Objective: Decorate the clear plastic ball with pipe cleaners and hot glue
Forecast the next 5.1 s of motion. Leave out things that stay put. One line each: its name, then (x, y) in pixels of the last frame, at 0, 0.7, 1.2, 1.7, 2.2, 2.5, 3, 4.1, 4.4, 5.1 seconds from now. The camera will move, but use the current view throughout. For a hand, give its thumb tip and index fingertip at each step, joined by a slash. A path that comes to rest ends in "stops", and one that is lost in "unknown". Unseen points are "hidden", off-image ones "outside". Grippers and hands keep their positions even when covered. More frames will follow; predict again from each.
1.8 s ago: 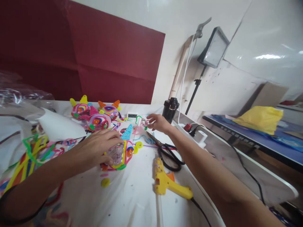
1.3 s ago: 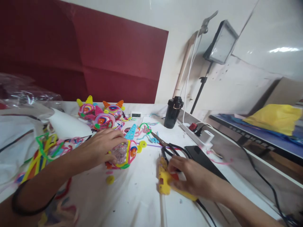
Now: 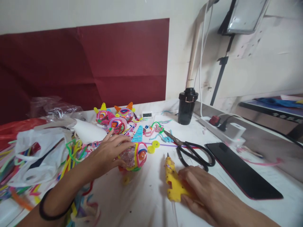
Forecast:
yellow hot glue gun: (176, 185) (179, 163) (169, 186) (169, 190) (169, 190) (169, 190) (169, 190) (169, 190) (171, 190) (169, 175)
left hand: (122, 158)/(134, 147) (122, 158)/(134, 146) (121, 159)/(133, 147) (127, 156)/(134, 146) (127, 158)/(135, 148) (124, 158)/(131, 146) (121, 155)/(132, 146) (127, 151)/(132, 146) (126, 151)/(131, 148) (124, 152)/(130, 148)
right hand: (185, 192)/(183, 192) (185, 170)/(183, 165) (178, 193)/(171, 188) (142, 172)/(134, 161) (144, 166)/(140, 138) (142, 165)/(136, 142) (139, 164)/(142, 148) (152, 174)/(149, 146) (183, 201)/(166, 171) unknown

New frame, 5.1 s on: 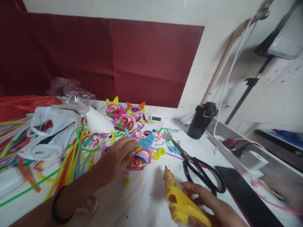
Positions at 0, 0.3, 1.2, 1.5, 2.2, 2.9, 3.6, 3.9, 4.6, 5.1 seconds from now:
yellow hot glue gun: (179, 189) (182, 182) (167, 159) (167, 157) (166, 158) (170, 161) (171, 163) (174, 172) (166, 194) (159, 210)

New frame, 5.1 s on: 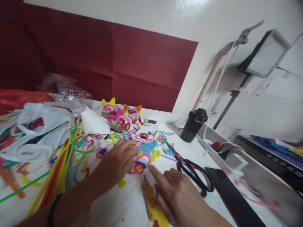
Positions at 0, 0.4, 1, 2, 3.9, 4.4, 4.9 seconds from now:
left hand: (134, 155)/(140, 154) (133, 154)/(140, 155) (135, 156)/(140, 153) (133, 156)/(139, 152) (128, 159)/(137, 154) (131, 158)/(137, 154) (132, 158)/(139, 153)
right hand: (157, 188)/(147, 168) (150, 179)/(140, 159) (148, 180)/(139, 157) (151, 180)/(139, 159) unknown

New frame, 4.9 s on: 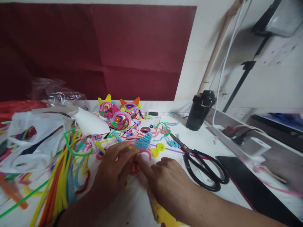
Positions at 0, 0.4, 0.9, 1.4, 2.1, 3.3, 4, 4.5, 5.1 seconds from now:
clear plastic ball decorated with pipe cleaners and blue ears: (134, 158) (134, 160) (135, 160) (137, 160) (137, 159) (137, 153) stops
left hand: (130, 158)/(137, 152) (133, 159)/(138, 153) (133, 160)/(139, 154) (134, 159)/(141, 152) (134, 157)/(141, 150) (138, 148)/(143, 147) stops
right hand: (149, 177)/(138, 155) (151, 178)/(140, 158) (151, 175)/(141, 160) (151, 177)/(141, 159) (148, 174)/(139, 161) (155, 143)/(148, 142) (148, 137)/(147, 140) (142, 138)/(145, 142) (140, 139)/(143, 144)

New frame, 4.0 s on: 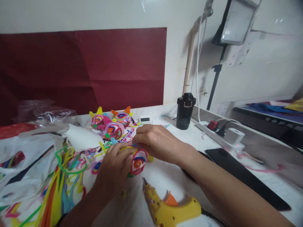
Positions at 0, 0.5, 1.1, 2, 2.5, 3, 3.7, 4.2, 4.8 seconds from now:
left hand: (130, 154)/(137, 151) (131, 154)/(136, 152) (131, 155)/(135, 151) (130, 156)/(130, 148) (131, 156)/(130, 150) (129, 157)/(132, 147) (130, 159)/(129, 147) (129, 160)/(129, 146) (127, 161)/(127, 147)
right hand: (138, 143)/(138, 147) (134, 146)/(137, 148) (132, 146)/(136, 151) (136, 148)/(136, 152) (136, 148)/(136, 153) (139, 146)/(138, 151) (139, 145)/(140, 151) stops

